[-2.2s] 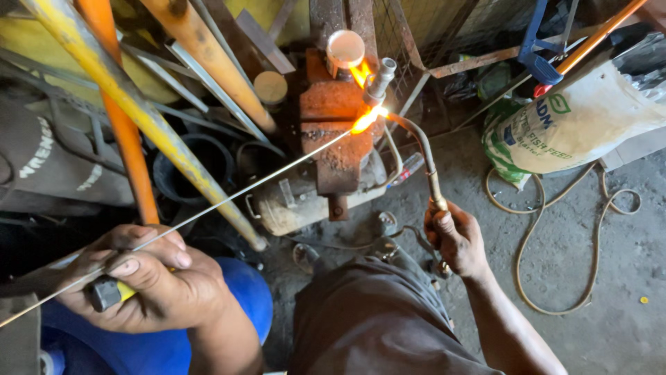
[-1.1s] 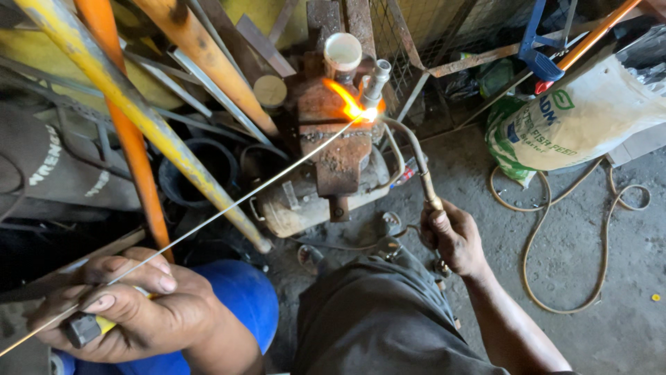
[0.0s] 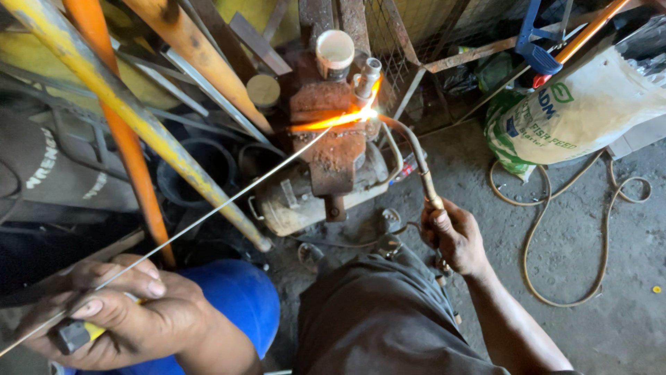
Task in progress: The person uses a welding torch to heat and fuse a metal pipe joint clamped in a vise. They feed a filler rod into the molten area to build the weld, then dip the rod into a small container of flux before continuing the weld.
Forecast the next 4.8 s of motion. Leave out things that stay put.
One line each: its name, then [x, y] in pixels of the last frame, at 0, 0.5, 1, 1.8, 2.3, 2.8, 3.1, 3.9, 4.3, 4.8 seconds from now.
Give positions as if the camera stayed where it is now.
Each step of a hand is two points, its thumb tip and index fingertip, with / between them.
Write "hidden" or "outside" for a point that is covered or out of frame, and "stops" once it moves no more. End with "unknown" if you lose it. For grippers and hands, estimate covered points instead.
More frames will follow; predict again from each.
gas welding torch: [427, 179] [433, 161] [444, 122] [421, 61] [404, 63] [404, 61] [409, 59] [412, 64] [425, 71] [464, 48]
long thin filler rod: [169, 242] [187, 256] [286, 252] [416, 229] [424, 223] [433, 228] [437, 228] [383, 283] [234, 230] [117, 227]
yellow and black lighter: [79, 333] [93, 371] [237, 359] [488, 327] [502, 321] [515, 315] [508, 299] [474, 368] [253, 278] [184, 200]
left hand: [75, 298]/[83, 285] [82, 340]/[104, 321] outside/[208, 353] [458, 328]/[438, 309] [484, 323]/[471, 306] [487, 306]/[477, 324] [486, 282]/[465, 304] [444, 374]/outside [229, 252]/[227, 259] [177, 166]/[171, 179]
right hand: [438, 212]/[423, 213] [452, 190]/[435, 196] [474, 144]/[464, 160] [454, 64]/[451, 89] [436, 64]/[428, 87] [437, 60]/[429, 85] [442, 59]/[436, 85] [444, 66]/[446, 89] [450, 78]/[444, 99] [496, 75]/[482, 103]

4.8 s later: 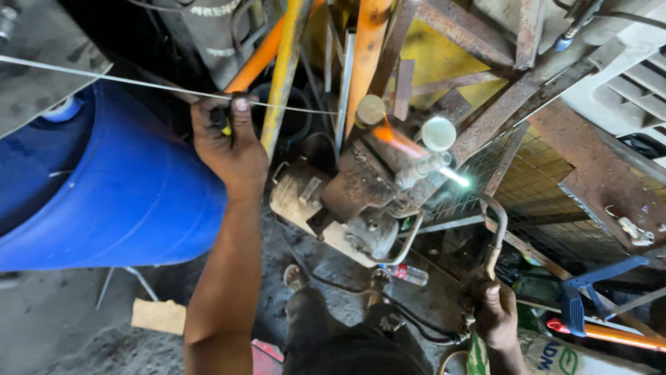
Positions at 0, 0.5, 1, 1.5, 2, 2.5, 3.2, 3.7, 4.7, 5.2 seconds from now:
gas welding torch: [496, 246] [495, 273] [464, 255] [465, 246] [467, 240] [463, 242] [464, 243] [467, 243] [461, 243] [462, 244]
long thin filler rod: [170, 89] [213, 99] [253, 273] [293, 298] [293, 303] [289, 310] [303, 306] [285, 302] [297, 302] [302, 311]
left hand: [242, 100]/[230, 101] [244, 103]/[232, 106] [133, 338]/[122, 336] outside outside outside outside outside outside outside
right hand: [498, 286]/[472, 295] [495, 307]/[470, 309] [480, 292]/[456, 296] [484, 279]/[466, 290] [484, 269]/[467, 280] [481, 271]/[470, 286] [482, 275]/[469, 288] [488, 274]/[473, 288] [483, 275]/[469, 289] [482, 278]/[465, 287]

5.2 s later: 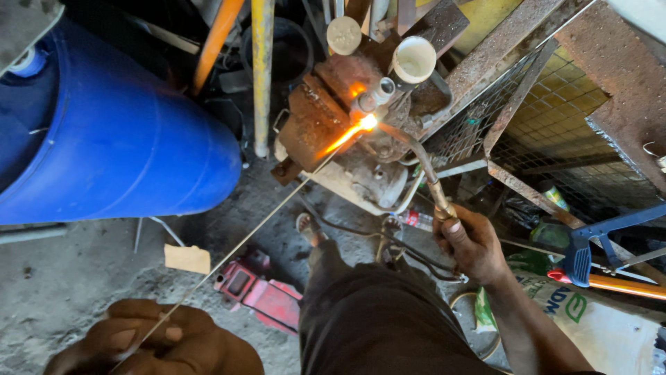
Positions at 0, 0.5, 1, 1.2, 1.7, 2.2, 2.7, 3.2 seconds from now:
gas welding torch: [435, 187] [434, 187] [432, 185] [433, 187] [432, 187] [435, 192] [428, 216] [435, 253]
long thin filler rod: [229, 257] [231, 256] [232, 253] [233, 254] [232, 253] [171, 208] [122, 97] [87, 8]
yellow and black lighter: hidden hidden hidden hidden hidden hidden [49, 138] [126, 44]
left hand: [105, 362]/[125, 325] [112, 365]/[128, 326] [121, 363]/[136, 321] [121, 364]/[137, 322] [113, 354]/[131, 323] [30, 317]/[66, 298] [51, 103]/[38, 101] [140, 20]/[132, 24]
right hand: [450, 224]/[438, 233] [450, 222]/[440, 235] [447, 221]/[437, 232] [447, 220]/[437, 234] [448, 220]/[439, 235] [447, 228]/[438, 242] [425, 259]/[414, 263] [422, 293]/[408, 300]

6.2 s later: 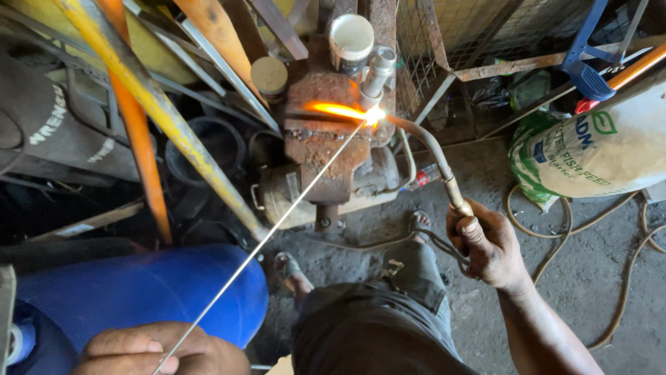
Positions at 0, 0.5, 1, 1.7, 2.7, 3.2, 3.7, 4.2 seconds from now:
left hand: [124, 350]/[122, 359] [129, 346]/[136, 347] [127, 354]/[139, 345] [130, 362]/[133, 364] [129, 357]/[131, 362] [131, 354]/[134, 359] [135, 351]/[136, 358] [139, 345]/[140, 352]

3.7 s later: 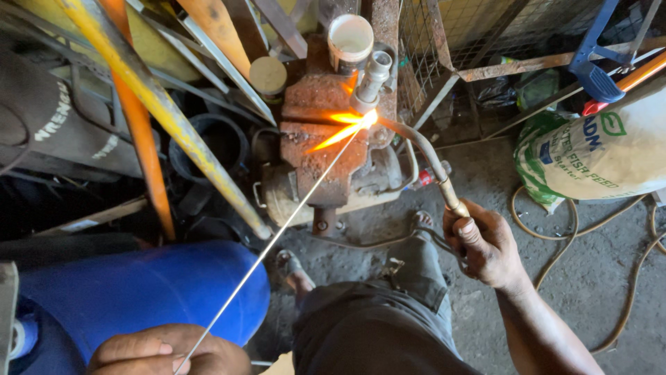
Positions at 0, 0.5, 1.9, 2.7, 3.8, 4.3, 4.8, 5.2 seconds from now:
gas welding torch: [445, 185] [445, 185] [447, 184] [492, 168] [510, 189] [473, 201] [470, 203] [469, 205]
long thin filler rod: [265, 252] [265, 252] [176, 223] [92, 143] [123, 133] [189, 207] [181, 206] [182, 205]
yellow and black lighter: hidden hidden hidden [119, 164] [114, 163] [80, 268] [79, 271] [92, 259]
left hand: [137, 346]/[138, 353] [141, 340]/[142, 347] [81, 329]/[104, 320] [114, 136]/[118, 144] [106, 135]/[106, 139] [25, 261]/[103, 269] [74, 244]/[101, 232] [60, 254]/[105, 255]
right hand: [465, 226]/[449, 230] [465, 224]/[449, 231] [466, 224]/[451, 232] [499, 211]/[479, 224] [511, 234]/[484, 246] [480, 245]/[462, 254] [476, 247]/[457, 251] [475, 249]/[457, 258]

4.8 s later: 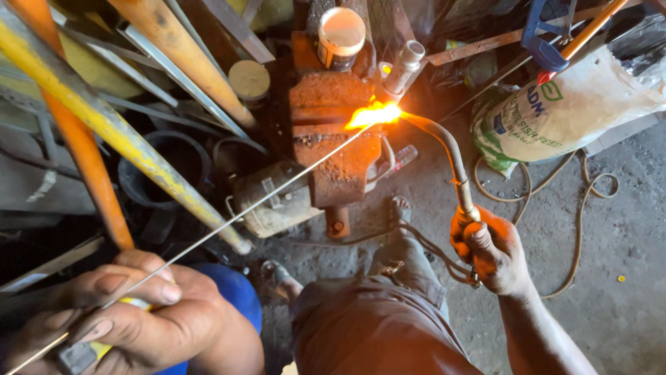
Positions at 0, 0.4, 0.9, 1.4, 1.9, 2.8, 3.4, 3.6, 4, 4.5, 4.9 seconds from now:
long thin filler rod: [189, 248] [186, 246] [200, 251] [200, 246] [214, 244] [210, 248] [215, 249] [212, 249] [212, 248] [209, 247] [142, 208]
yellow and black lighter: [88, 351] [96, 332] [109, 332] [85, 363] [109, 342] [120, 332] [120, 338] [112, 345] [122, 332] [119, 332] [14, 363]
left hand: [78, 323]/[101, 299] [59, 337]/[109, 322] [53, 340]/[88, 313] [77, 333]/[84, 296] [66, 358]/[84, 326] [77, 354]/[70, 313] [77, 356]/[86, 324] [88, 351]/[68, 318] [82, 356]/[54, 317] [73, 357]/[85, 314] outside/[72, 318]

